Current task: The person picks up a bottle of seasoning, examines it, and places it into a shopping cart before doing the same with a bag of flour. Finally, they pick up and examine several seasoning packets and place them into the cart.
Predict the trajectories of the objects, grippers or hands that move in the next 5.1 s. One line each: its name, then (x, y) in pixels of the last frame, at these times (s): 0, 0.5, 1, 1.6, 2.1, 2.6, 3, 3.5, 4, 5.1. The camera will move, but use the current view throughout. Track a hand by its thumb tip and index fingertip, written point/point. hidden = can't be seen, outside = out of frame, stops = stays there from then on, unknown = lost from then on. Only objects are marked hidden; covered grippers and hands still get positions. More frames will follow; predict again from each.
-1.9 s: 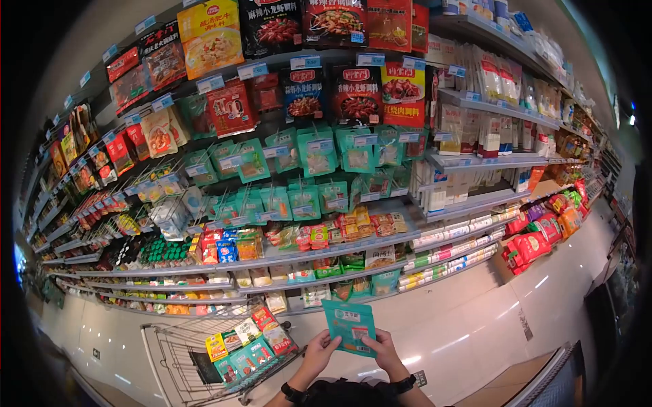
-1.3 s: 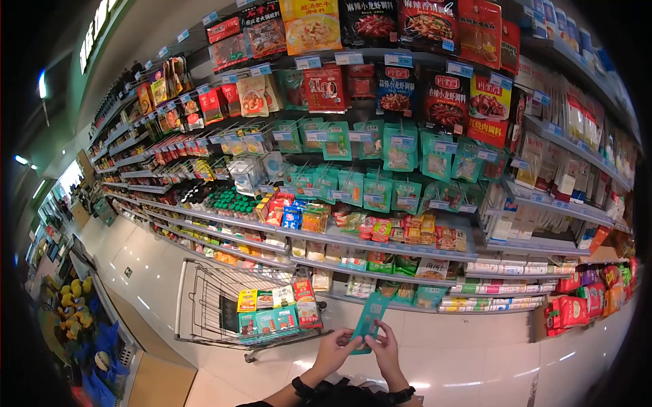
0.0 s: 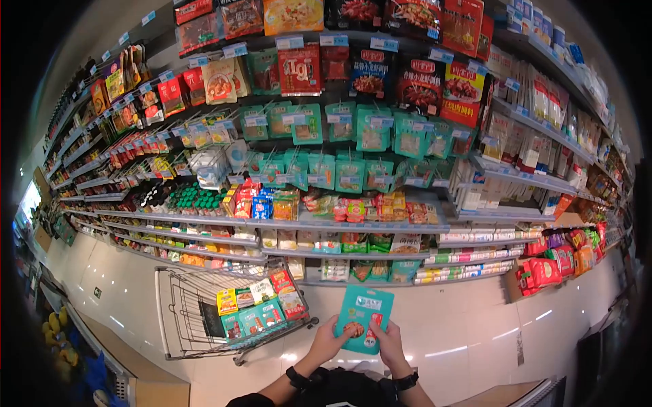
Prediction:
teal seasoning packet with red label: (364, 318) (351, 325) (360, 333) (350, 323) (351, 321) (329, 330) (290, 328) (250, 303) (246, 266) (261, 225)
left hand: (355, 330)/(350, 320) (338, 330)/(340, 326) (350, 336)/(351, 335) (339, 333)/(340, 330) (333, 339)/(335, 335) (309, 349)/(310, 349) (271, 351)/(274, 350) (242, 331)/(245, 328) (237, 281)/(238, 280) (236, 247)/(234, 244)
right hand: (373, 323)/(369, 319) (369, 325)/(360, 323) (371, 333)/(368, 328) (355, 338)/(354, 332) (354, 337)/(355, 329) (330, 348)/(331, 340) (290, 345)/(291, 338) (260, 324)/(259, 323) (257, 276)/(256, 278) (262, 226)/(263, 224)

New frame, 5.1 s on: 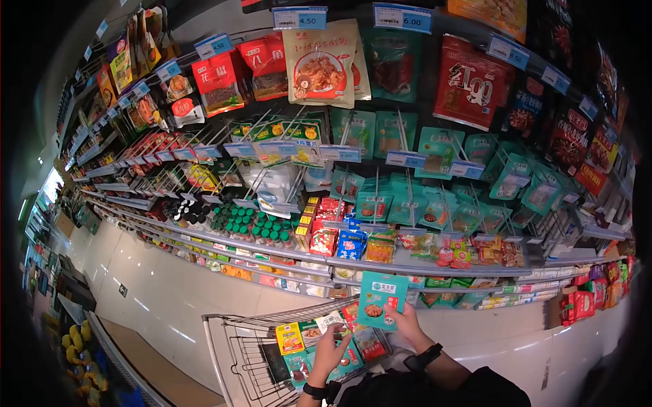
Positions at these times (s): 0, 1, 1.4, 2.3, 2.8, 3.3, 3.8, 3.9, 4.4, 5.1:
teal seasoning packet with red label: (381, 301) (374, 238) (375, 223) (370, 205) stops
teal seasoning packet with red label: (349, 358) (349, 358) (349, 358) (349, 358) (349, 358) (349, 352) (347, 356) (343, 354) (367, 326) (346, 319)
left hand: (351, 336)/(342, 327) (380, 237)/(379, 232) (375, 266)/(376, 263) (323, 375)/(323, 376) (331, 384)/(324, 384) outside (326, 404)/(327, 405) (327, 402)/(327, 402) (325, 377)/(325, 375) (342, 334)/(342, 328)
right hand: (386, 307)/(384, 301) (382, 241)/(377, 244) (381, 224)/(378, 226) (380, 301)/(377, 300) (366, 329)/(365, 329) (347, 342)/(353, 331) (346, 346)/(350, 342) (341, 346)/(343, 342) (377, 317)/(375, 315) (356, 296)/(352, 293)

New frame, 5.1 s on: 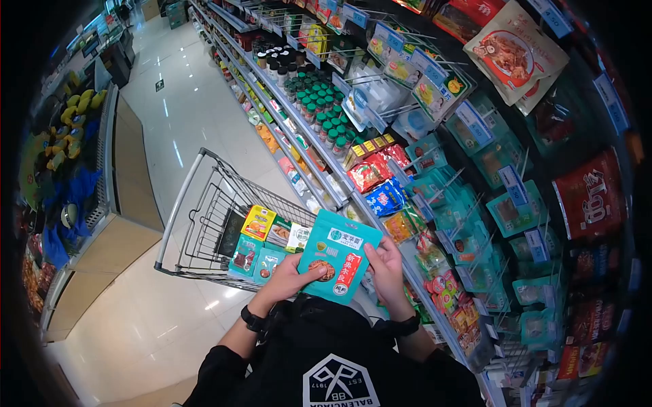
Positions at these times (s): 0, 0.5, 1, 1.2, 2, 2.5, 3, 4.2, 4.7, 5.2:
teal seasoning packet with red label: (337, 257) (341, 248) (342, 227) (335, 226) (377, 243) (384, 239) (340, 223) (401, 242) (416, 236) (417, 226)
left hand: (322, 267)/(326, 262) (320, 252)/(328, 249) (356, 270)/(351, 235) (324, 232)/(333, 221) (361, 272)/(363, 274) (361, 272)/(360, 269) (356, 257)/(354, 243) (391, 256)/(386, 242) (426, 220)/(434, 223) (430, 229)/(434, 225)
right hand: (367, 247)/(366, 241) (351, 259)/(350, 246) (341, 270)/(349, 243) (354, 264)/(364, 239) (393, 253)/(387, 241) (387, 257)/(384, 245) (350, 274)/(353, 246) (403, 251)/(404, 245) (416, 234)/(414, 230) (419, 228)/(414, 225)

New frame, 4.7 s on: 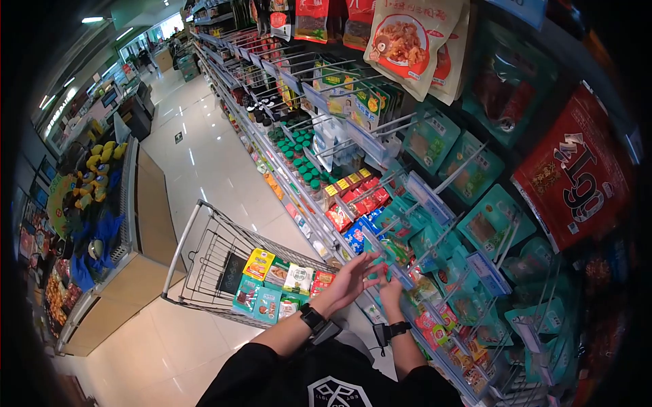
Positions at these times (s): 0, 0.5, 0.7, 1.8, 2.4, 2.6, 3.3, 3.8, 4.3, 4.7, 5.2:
teal seasoning packet with red label: (381, 271) (382, 260) (381, 261) (401, 222) stops
light teal seasoning packet with orange label: (267, 305) (267, 305) (267, 305) (267, 305) (267, 305) (267, 305) (267, 305) (267, 305) (265, 303) (261, 295) (252, 277)
metal shopping cart: (247, 275) (247, 275) (247, 275) (247, 275) (247, 275) (247, 275) (247, 275) (233, 266) (221, 256) (212, 252) (199, 256)
left hand: (364, 254)/(379, 256) (364, 263)/(378, 258) (364, 265)/(377, 259) (287, 303)/(279, 290) (238, 325)/(231, 316) (229, 320)/(223, 312) (171, 273)/(161, 268) (175, 270)/(175, 274) (176, 271)/(176, 273) (175, 270)/(175, 275) (173, 272)/(171, 274)
right hand: (380, 268)/(380, 264) (381, 262)/(380, 259) (381, 261)/(381, 259) (388, 265)/(395, 258) (338, 314)/(339, 311) (334, 323)/(337, 320) (308, 327)/(311, 324) (283, 309)/(287, 307) (263, 307)/(277, 308) (260, 300)/(269, 296) (251, 282)/(258, 277)

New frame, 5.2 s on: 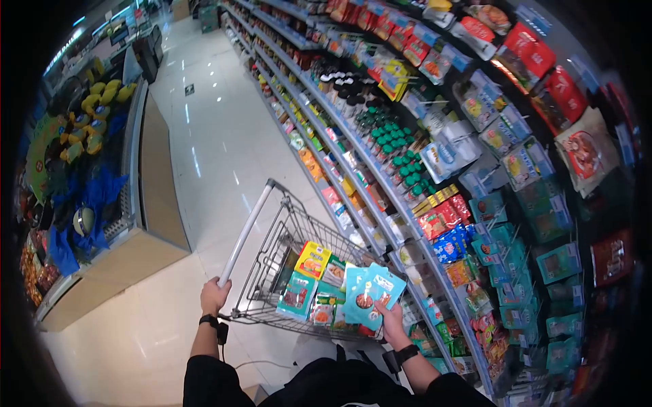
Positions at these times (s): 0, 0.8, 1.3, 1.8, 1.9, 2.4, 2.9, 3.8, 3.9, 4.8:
light teal seasoning packet with orange label: (375, 296) (416, 325) (428, 325) (434, 326) (432, 327) (432, 328) (453, 345) (446, 347) (446, 348) (440, 345)
light teal seasoning packet with orange label: (354, 293) (389, 300) (378, 317) (381, 322) (379, 324) (375, 322) (379, 339) (371, 338) stops
metal shopping cart: (308, 273) (277, 249) stops
left hand: (230, 282)/(220, 282) (374, 317)/(380, 309) (371, 328)/(373, 316) (370, 331)/(371, 314) (372, 334)/(371, 316) (368, 335)/(365, 316) (397, 341)/(405, 353) (391, 339)/(403, 354) stops
right hand: (377, 303)/(378, 295) (414, 333)/(413, 321) (427, 331)/(432, 312) (437, 331)/(453, 308) (435, 333)/(451, 309) (448, 327)/(454, 312) (450, 337)/(419, 329) (440, 338)/(411, 326) (440, 338)/(410, 326) (434, 336)/(403, 325)

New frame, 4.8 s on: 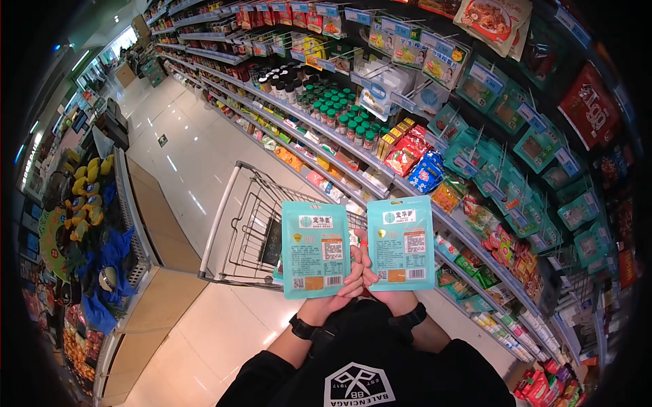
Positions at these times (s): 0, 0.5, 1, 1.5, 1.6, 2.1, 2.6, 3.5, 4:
light teal seasoning packet with orange label: (400, 243) (398, 246) (383, 236) (395, 236) (399, 234) (445, 220) (470, 212) (535, 211) (543, 217)
light teal seasoning packet with orange label: (316, 249) (313, 252) (325, 235) (341, 239) (349, 238) (395, 221) (442, 207) (487, 192) (486, 195)
left hand: (338, 248)/(359, 262) (331, 255)/(348, 261) (310, 246)/(312, 242) (339, 250)/(332, 244) (354, 253)/(341, 244) (385, 229)/(382, 226) (435, 211)/(435, 212) (502, 206)/(507, 210) (501, 204)/(506, 211)
right hand: (393, 237)/(357, 235) (391, 241)/(358, 236) (402, 231)/(393, 228) (419, 237)/(414, 227) (420, 238)/(415, 227) (459, 228)/(456, 219) (482, 216)/(477, 209) (530, 211)/(522, 213) (532, 214)/(523, 214)

